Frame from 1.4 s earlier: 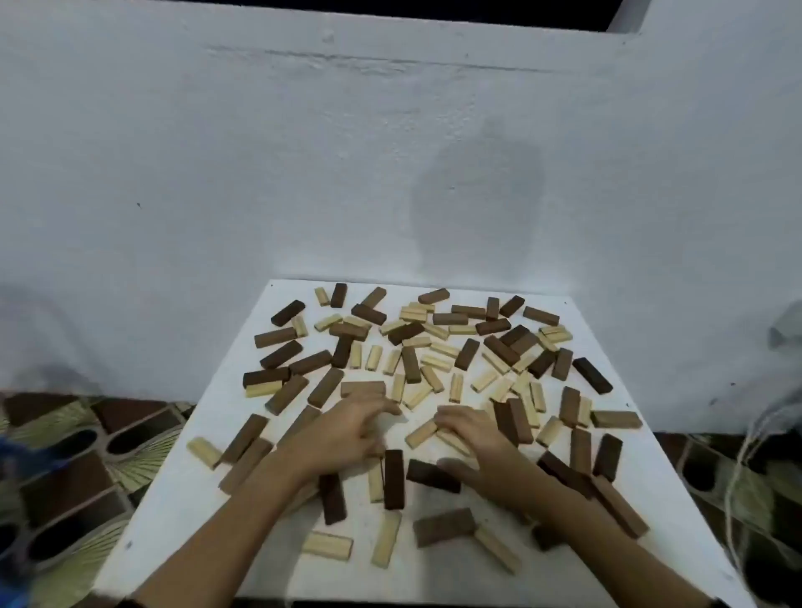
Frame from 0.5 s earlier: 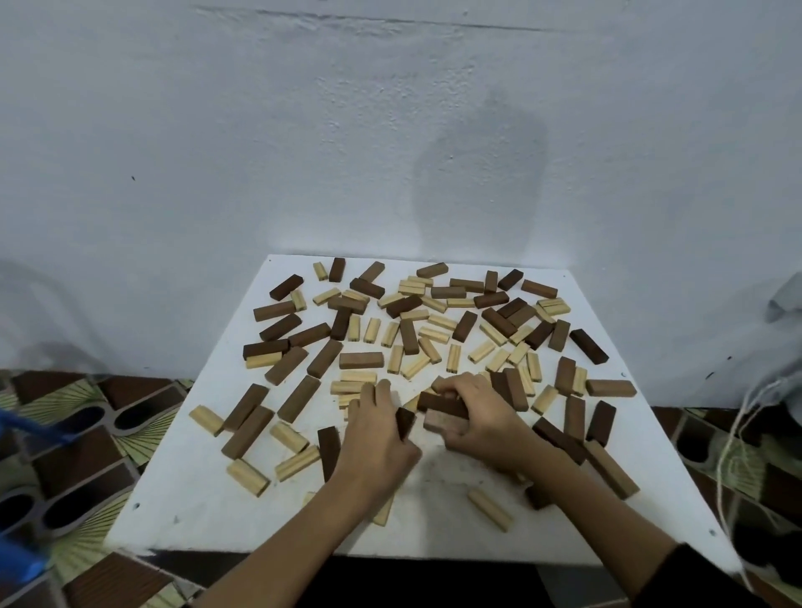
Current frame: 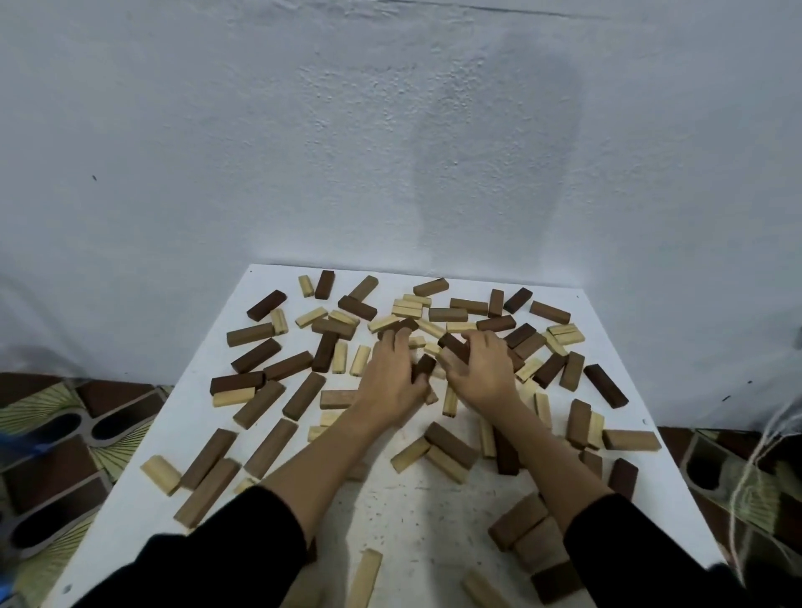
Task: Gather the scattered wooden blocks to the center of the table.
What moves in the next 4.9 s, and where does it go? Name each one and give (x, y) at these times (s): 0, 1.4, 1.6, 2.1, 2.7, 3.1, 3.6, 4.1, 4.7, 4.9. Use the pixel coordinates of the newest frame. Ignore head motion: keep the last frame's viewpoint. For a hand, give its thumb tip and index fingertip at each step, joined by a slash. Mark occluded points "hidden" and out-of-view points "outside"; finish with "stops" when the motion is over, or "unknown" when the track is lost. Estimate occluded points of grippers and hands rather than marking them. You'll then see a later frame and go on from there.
dark brown wooden block: (299, 532) (299, 532) (299, 532) (299, 532) (299, 532) (306, 521) (242, 522) (239, 522) (388, 387) (427, 357)
light wooden block: (162, 474) (162, 474) (162, 474) (162, 474) (162, 474) (184, 463) (213, 450) hidden hidden hidden
brown wooden block: (208, 458) (208, 458) (208, 458) (208, 458) (208, 458) (208, 458) (218, 442) (220, 440) hidden hidden
brown wooden block: (207, 493) (207, 493) (207, 493) (207, 493) (207, 493) (207, 493) (216, 481) (217, 472) hidden hidden
dark brown wooden block: (237, 381) (244, 387) (247, 370) (397, 349) hidden hidden hidden hidden hidden hidden
light wooden block: (233, 396) (244, 403) (249, 387) (392, 363) hidden hidden hidden hidden hidden hidden
brown wooden block: (258, 404) (265, 402) (269, 385) (409, 367) hidden hidden hidden hidden hidden hidden
bunch of light wooden blocks: (328, 424) (331, 436) (339, 422) (430, 381) (431, 391) (431, 391) (431, 391) (431, 391) hidden hidden
left hand: (425, 371)/(410, 327) (263, 415)/(235, 367) (270, 401)/(235, 347) (404, 379)/(388, 334) (240, 427)/(228, 389) (164, 485)/(178, 458) (208, 447)/(199, 427) (228, 463)/(209, 419) (351, 386)/(337, 346) (403, 360)/(389, 324)
right hand: (446, 359)/(464, 332) (317, 471)/(315, 395) (326, 450)/(328, 371) (404, 395)/(427, 334) (330, 496)/(291, 497) (314, 513)/(301, 495) (250, 524)/(258, 491) (242, 528)/(227, 487) (385, 394)/(382, 366) (424, 370)/(427, 350)

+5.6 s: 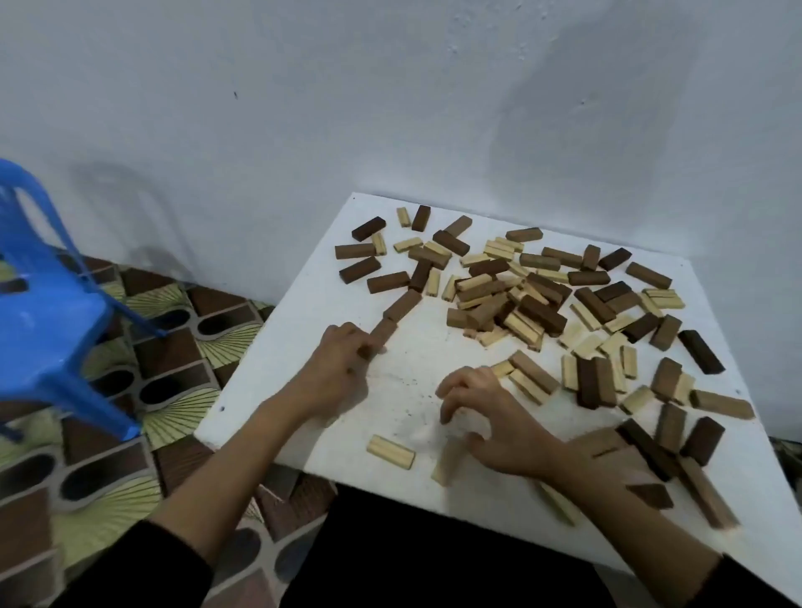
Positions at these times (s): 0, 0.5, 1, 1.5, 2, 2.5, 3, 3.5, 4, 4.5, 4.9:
light wooden block: (391, 451) (391, 451) (400, 420) (500, 335) hidden hidden hidden hidden hidden hidden hidden
light wooden block: (449, 460) (422, 428) hidden hidden hidden hidden hidden hidden hidden hidden hidden
light wooden block: (327, 400) (336, 397) (378, 334) (427, 305) hidden hidden hidden hidden hidden hidden hidden
brown wooden block: (402, 306) (402, 306) (402, 306) (402, 306) (402, 306) (399, 300) (397, 294) (388, 293) (474, 255) (508, 297) hidden
dark brown wooden block: (387, 282) (387, 282) (387, 282) (387, 282) (387, 282) (390, 281) (392, 280) (384, 281) (468, 243) hidden hidden
left hand: (355, 364)/(380, 347) (331, 399)/(344, 387) (372, 340)/(370, 317) (433, 314)/(422, 308) (489, 294)/(483, 274) (435, 292)/(398, 257) (399, 296)/(381, 261) (391, 298)/(381, 272) (482, 265)/(469, 230) (511, 302)/(510, 265) (416, 272)/(415, 234)
right hand: (471, 433)/(446, 426) (417, 433)/(419, 422) (411, 449)/(407, 426) (489, 335)/(491, 324) (510, 294)/(508, 269) (462, 270)/(447, 246) (434, 281)/(403, 264) (427, 296)/(407, 282) (506, 286)/(497, 255) (517, 295)/(523, 273) (475, 256)/(484, 217)

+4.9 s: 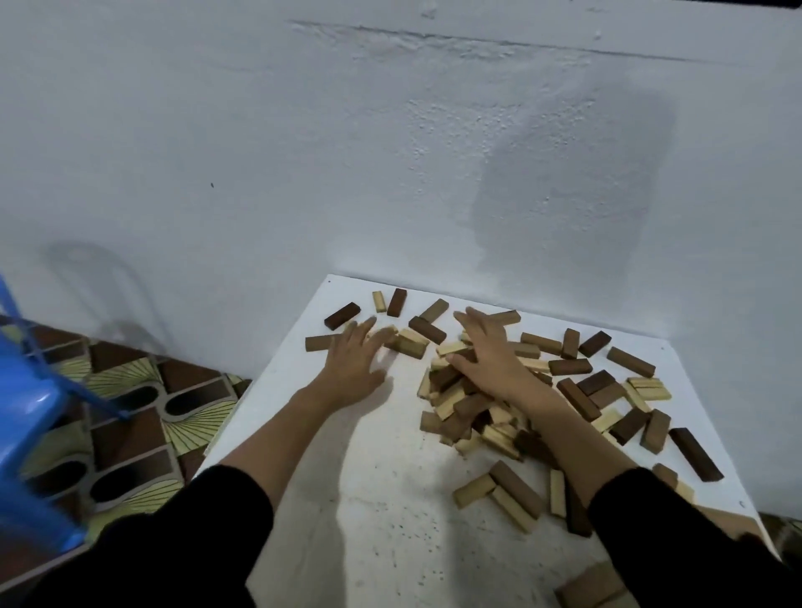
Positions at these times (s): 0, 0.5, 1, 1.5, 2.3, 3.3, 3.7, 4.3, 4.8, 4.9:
brown wooden block: (322, 342) (315, 348) (308, 353) (300, 359) (297, 378) hidden hidden hidden hidden hidden
dark brown wooden block: (342, 315) (342, 315) (349, 315) (346, 323) (347, 339) hidden hidden hidden hidden hidden
light wooden block: (349, 331) (349, 331) (354, 334) (362, 351) (377, 382) (377, 382) (365, 358) (347, 326) hidden hidden
left hand: (386, 367)/(385, 325) (371, 339)/(342, 301) (359, 347)/(354, 326) (353, 340)/(347, 335) (358, 353)/(355, 353) (467, 382)/(467, 353) (415, 365)/(409, 342) (349, 334)/(345, 334) (406, 301)/(368, 297) (397, 301)/(371, 292)
right hand: (446, 351)/(454, 309) (384, 350)/(384, 312) (380, 347)/(380, 329) (383, 353)/(386, 338) (404, 347)/(390, 344) (483, 394)/(485, 372) (488, 367)/(488, 345) (443, 318)/(428, 297) (428, 316)/(415, 305) (427, 311)/(421, 311)

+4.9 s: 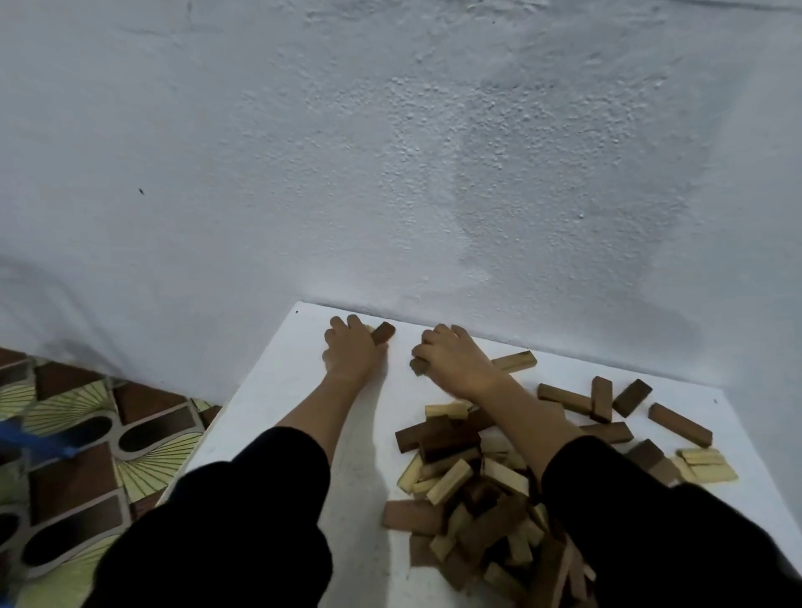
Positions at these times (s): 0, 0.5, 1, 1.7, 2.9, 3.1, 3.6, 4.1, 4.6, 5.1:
dark brown wooden block: (382, 333) (391, 332) (408, 341) (439, 381) hidden hidden hidden hidden hidden hidden
brown wooden block: (419, 365) (505, 344) (505, 372) hidden hidden hidden hidden hidden hidden hidden
dark brown wooden block: (632, 397) (632, 397) (632, 397) (632, 397) (632, 397) (632, 397) (630, 404) (638, 407) (637, 407) (654, 378)
brown wooden block: (680, 425) (680, 425) (680, 425) (680, 425) (680, 425) hidden hidden hidden (680, 452) (676, 429)
brown wooden block: (601, 399) (601, 399) (601, 399) (601, 399) (601, 399) (601, 399) (604, 389) (606, 380) (600, 378) (614, 358)
dark brown wooden block: (608, 432) (608, 432) (608, 432) (608, 432) (608, 432) (608, 432) (617, 432) (613, 422) (610, 419) (623, 399)
left hand: (385, 341)/(353, 328) (395, 337)/(375, 352) (412, 339)/(401, 365) (440, 388)/(432, 397) (561, 445)/(536, 381) (592, 431)/(579, 367) (609, 443)/(623, 400) (603, 429)/(607, 406) (598, 429)/(599, 408) (610, 411)/(613, 394)
right hand: (423, 356)/(416, 354) (496, 365)/(502, 351) (508, 393)/(501, 374) (509, 432)/(525, 432) (643, 455)/(645, 403) (700, 450)/(663, 397) (668, 417)/(618, 383) (671, 420)/(637, 397) (661, 418)/(643, 402) (666, 392)/(651, 370)

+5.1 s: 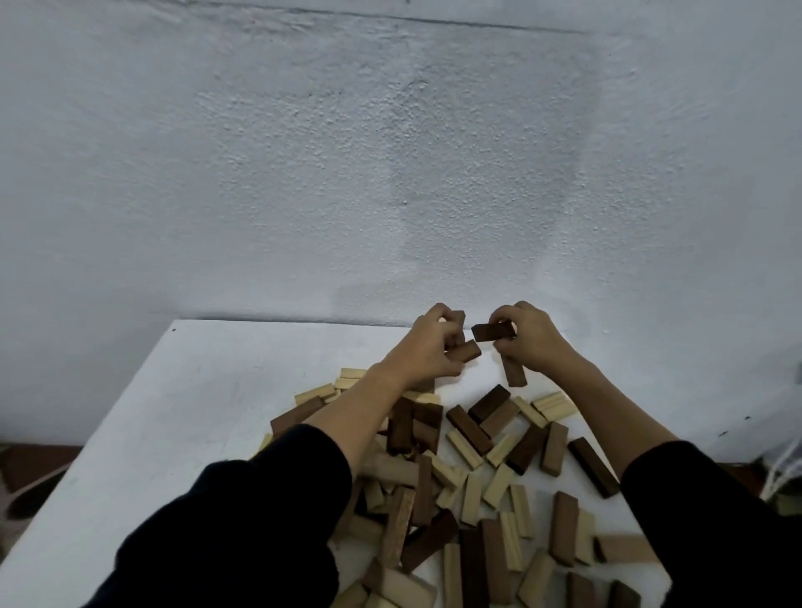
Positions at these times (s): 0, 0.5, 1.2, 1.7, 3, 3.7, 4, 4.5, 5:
dark brown wooden block: (493, 331) (430, 342) hidden hidden hidden hidden hidden hidden hidden
brown wooden block: (514, 370) (450, 391) hidden hidden hidden hidden hidden hidden hidden
brown wooden block: (456, 320) (371, 312) hidden hidden hidden hidden hidden hidden hidden
dark brown wooden block: (464, 352) (381, 350) hidden hidden hidden hidden hidden hidden hidden
dark brown wooden block: (594, 466) (594, 466) (594, 466) (594, 466) (594, 466) (594, 466) (594, 466) (594, 466) (560, 476)
left hand: (456, 365)/(457, 350) (378, 368)/(378, 351) (309, 473)/(309, 427) (328, 432)/(324, 390) (526, 456)/(502, 384) (524, 449)/(498, 401) (530, 426)/(496, 401) (498, 417)/(487, 390) (526, 445)/(501, 401)
right hand: (502, 341)/(492, 324) (434, 357)/(429, 337) (353, 429)/(349, 436) (392, 407)/(396, 388) (543, 434)/(541, 391) (538, 416)/(543, 403) (548, 412)/(547, 401) (552, 413)/(545, 392) (553, 437)/(566, 445)

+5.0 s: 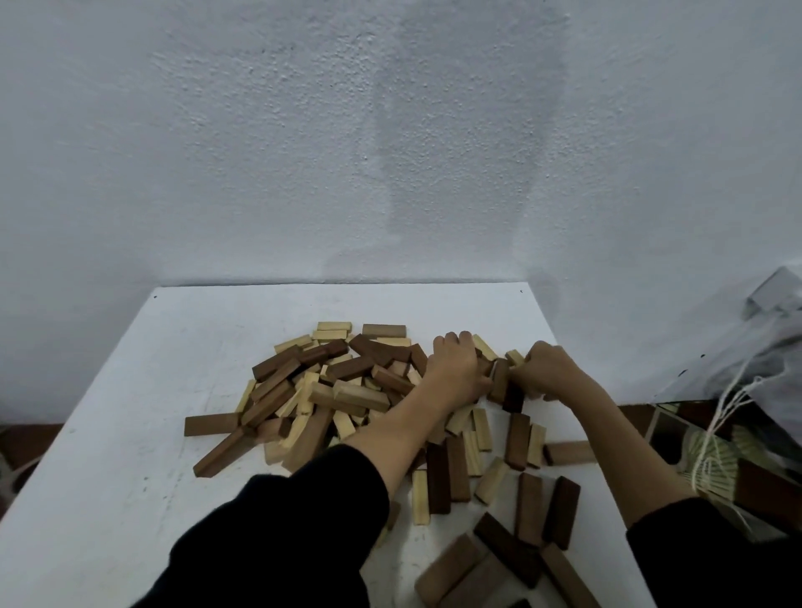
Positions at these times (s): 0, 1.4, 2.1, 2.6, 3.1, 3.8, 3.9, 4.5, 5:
light wooden block: (484, 347) (484, 347) (484, 347) (484, 347) (500, 363) (528, 389) hidden hidden hidden
left hand: (487, 376)/(466, 341) (346, 340)/(320, 290) (269, 418)/(255, 379) (273, 401)/(258, 371) (352, 360)/(349, 337) (441, 408)/(447, 396) (444, 399)/(448, 382) (488, 411)/(467, 384) (494, 424)/(472, 392)
right hand: (513, 369)/(525, 375) (365, 341)/(381, 337) (334, 396)/(352, 360) (356, 387)/(371, 354) (471, 349)/(459, 337) (531, 391)/(542, 400) (539, 410)/(551, 416) (497, 418)/(531, 400) (505, 408)/(533, 417)

